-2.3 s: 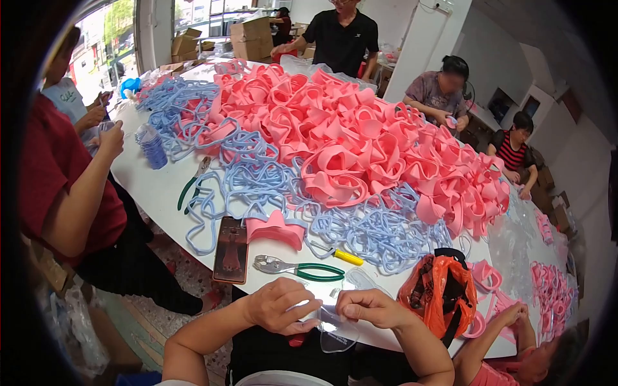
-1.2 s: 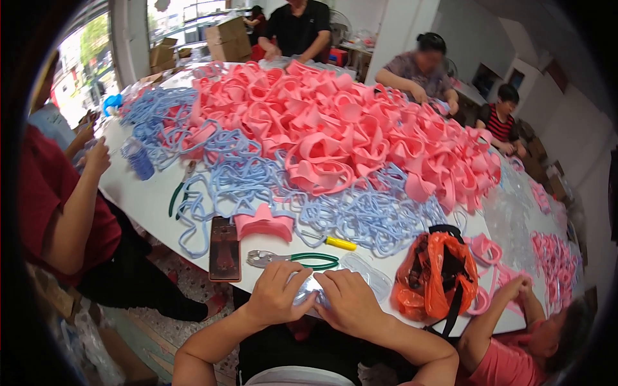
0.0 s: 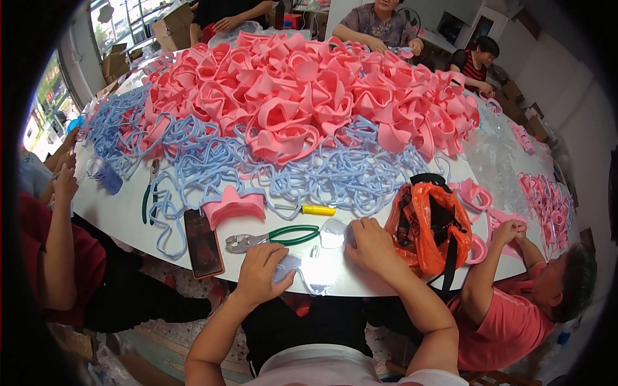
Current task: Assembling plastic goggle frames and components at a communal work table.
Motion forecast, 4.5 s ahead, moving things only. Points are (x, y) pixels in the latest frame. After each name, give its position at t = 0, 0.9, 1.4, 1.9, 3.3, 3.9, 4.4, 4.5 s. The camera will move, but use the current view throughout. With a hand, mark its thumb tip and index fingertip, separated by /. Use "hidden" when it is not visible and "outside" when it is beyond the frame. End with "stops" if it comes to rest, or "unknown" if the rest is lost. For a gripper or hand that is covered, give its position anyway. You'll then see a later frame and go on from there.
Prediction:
clear goggle lens: (301, 270) (298, 278) (318, 280) (326, 254) hidden hidden hidden hidden
clear goggle lens: hidden hidden hidden hidden (310, 301) (308, 314) (301, 276) (305, 273)
left hand: (291, 271)/(285, 251) (287, 284)/(277, 264) (288, 274)/(277, 256) (320, 269)/(304, 238) (298, 298)/(291, 279) (294, 310)/(286, 298) (302, 280)/(291, 256) (315, 285)/(297, 248)
right hand: (349, 246)/(354, 227) (312, 269)/(316, 267) (321, 273)/(321, 265) (333, 257)/(327, 230) (323, 287)/(325, 289) (316, 295)/(318, 305) (309, 289)/(301, 257) (320, 279)/(314, 252)

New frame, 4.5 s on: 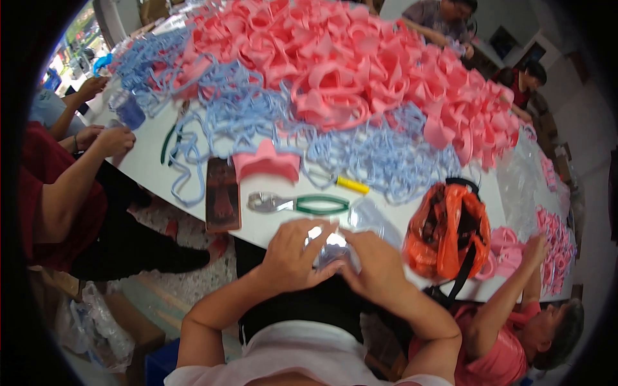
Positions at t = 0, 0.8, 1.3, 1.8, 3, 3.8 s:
clear goggle lens: (330, 248) (363, 223) hidden hidden hidden hidden
clear goggle lens: hidden (315, 244) (322, 248) (334, 271) (366, 216) hidden
left hand: (337, 262)/(331, 221) (308, 249)/(307, 218) (310, 247)/(308, 223) (317, 259)/(317, 238) (325, 257)/(317, 209) (310, 250)/(311, 230)
right hand: (343, 257)/(345, 227) (357, 240)/(364, 223) (343, 235)/(349, 226) (366, 236)/(356, 258) (372, 232)/(379, 211) (342, 236)/(345, 237)

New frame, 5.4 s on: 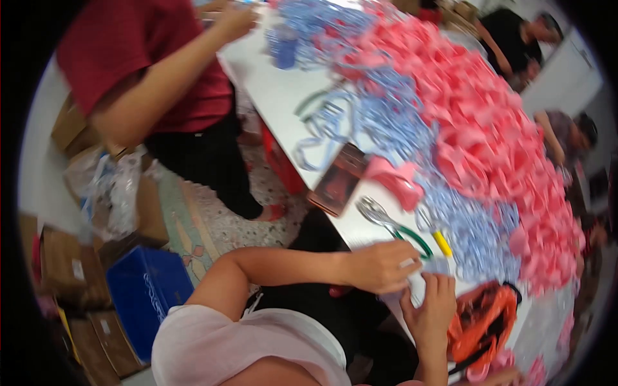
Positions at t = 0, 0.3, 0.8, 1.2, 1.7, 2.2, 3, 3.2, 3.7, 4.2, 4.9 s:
clear goggle lens: (425, 275) (438, 265) (442, 268) hidden hidden hidden hidden hidden hidden hidden hidden
clear goggle lens: hidden hidden (387, 268) (389, 294) (385, 305) (376, 308) (374, 277) (395, 283) (432, 272) hidden hidden
clear goggle lens: hidden hidden hidden hidden hidden hidden hidden hidden (385, 266) (381, 298) (388, 275)
left hand: (403, 284)/(416, 264) (390, 268)/(414, 238) (376, 262)/(391, 240) (380, 280)/(398, 260) (378, 292)/(391, 277) (370, 296)/(378, 286) (379, 261)/(391, 236) (386, 290)/(405, 263) (377, 262)/(388, 241) (373, 282)/(389, 263) (372, 266)/(386, 243)
right hand: (411, 291)/(426, 275) (441, 280)/(452, 272) (435, 276)/(445, 270) (411, 284)/(406, 296) (411, 297)/(400, 313) (398, 306)/(389, 318) (376, 314)/(391, 290) (389, 298)/(409, 274) (423, 279)/(434, 265) (404, 290)/(397, 306) (403, 287)/(411, 279)

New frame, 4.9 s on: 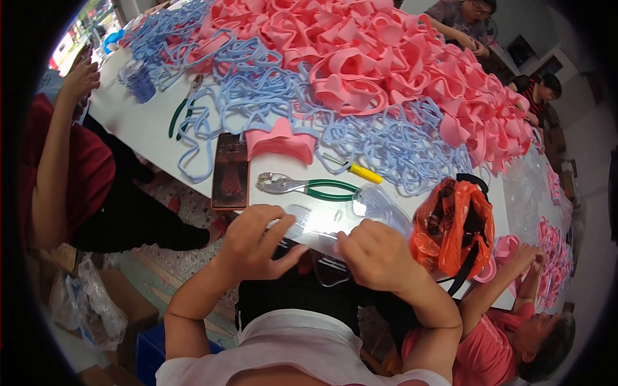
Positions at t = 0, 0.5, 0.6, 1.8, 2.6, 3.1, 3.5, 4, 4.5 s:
clear goggle lens: (317, 249) (328, 236) (334, 233) hidden hidden hidden hidden hidden hidden
clear goggle lens: hidden hidden hidden (324, 284) (314, 240) (379, 205) hidden hidden hidden
clear goggle lens: hidden hidden hidden hidden hidden (319, 236) (318, 237) (322, 272) (329, 299)
left hand: (299, 246)/(293, 221) (320, 237)/(317, 210) (328, 242)/(325, 208) (306, 272)/(302, 261) (304, 239)/(301, 211) (308, 244)/(304, 205) (307, 232)/(304, 206) (305, 259)/(305, 241) (305, 284)/(304, 280)
right hand: (339, 252)/(343, 240) (332, 248)/(340, 218) (345, 243)/(353, 220) (347, 272)/(353, 288) (321, 263)/(328, 221) (387, 212)/(398, 202) (347, 228)/(351, 215) (340, 259)/(342, 272) (344, 290)/(346, 305)

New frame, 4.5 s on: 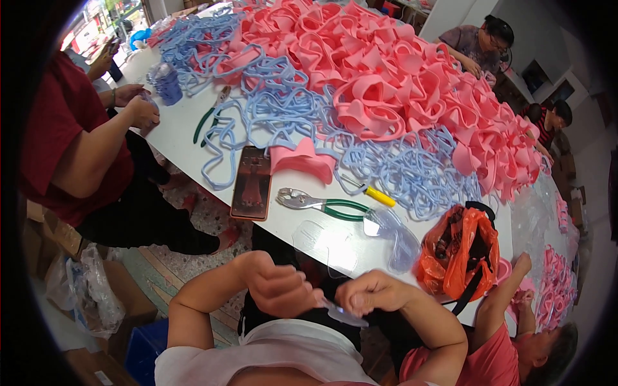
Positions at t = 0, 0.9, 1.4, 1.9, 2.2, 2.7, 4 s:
clear goggle lens: (337, 309) (377, 233) (386, 227) hidden hidden hidden hidden
clear goggle lens: hidden hidden (333, 254) (337, 270) (337, 296) (341, 295) (390, 226)
left hand: (316, 293)/(315, 288) (350, 262)/(352, 217) (325, 259)/(327, 226) (325, 262)/(330, 242) (326, 287)/(333, 270) (328, 284)/(330, 266) (362, 238)/(359, 206)
right hand: (353, 300)/(352, 316) (375, 250)/(378, 225) (398, 234)/(404, 218) (348, 256)/(352, 250) (344, 289)/(360, 291) (350, 278)/(366, 288) (408, 232)/(420, 219)

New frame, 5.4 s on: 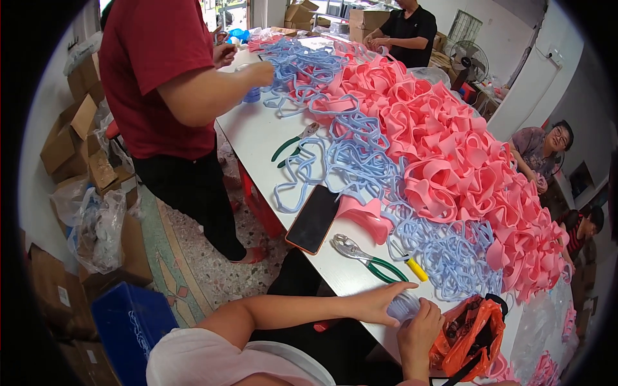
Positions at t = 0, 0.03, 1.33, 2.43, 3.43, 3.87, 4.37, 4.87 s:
pink goggle frame with blue rim: (366, 216) (366, 216) (366, 216) (366, 216) (366, 216) (359, 209) (354, 214) (270, 206)
stack of clear lenses: (405, 309) (406, 306) (381, 292) (262, 136) (279, 127) (279, 127) hidden hidden
left hand: (398, 323)/(415, 285) (399, 323)/(416, 285) (362, 289)/(369, 265) (255, 131)/(252, 138) (292, 322)/(298, 315) (293, 281)/(292, 274) (343, 211)/(338, 184) (267, 220)/(259, 193)
right hand: (411, 318)/(421, 299) (413, 317)/(423, 298) (386, 319)/(405, 282) (398, 310)/(405, 284) (404, 269)/(406, 248) (386, 217)/(387, 205) (389, 231)/(388, 217) (328, 154)/(324, 131)

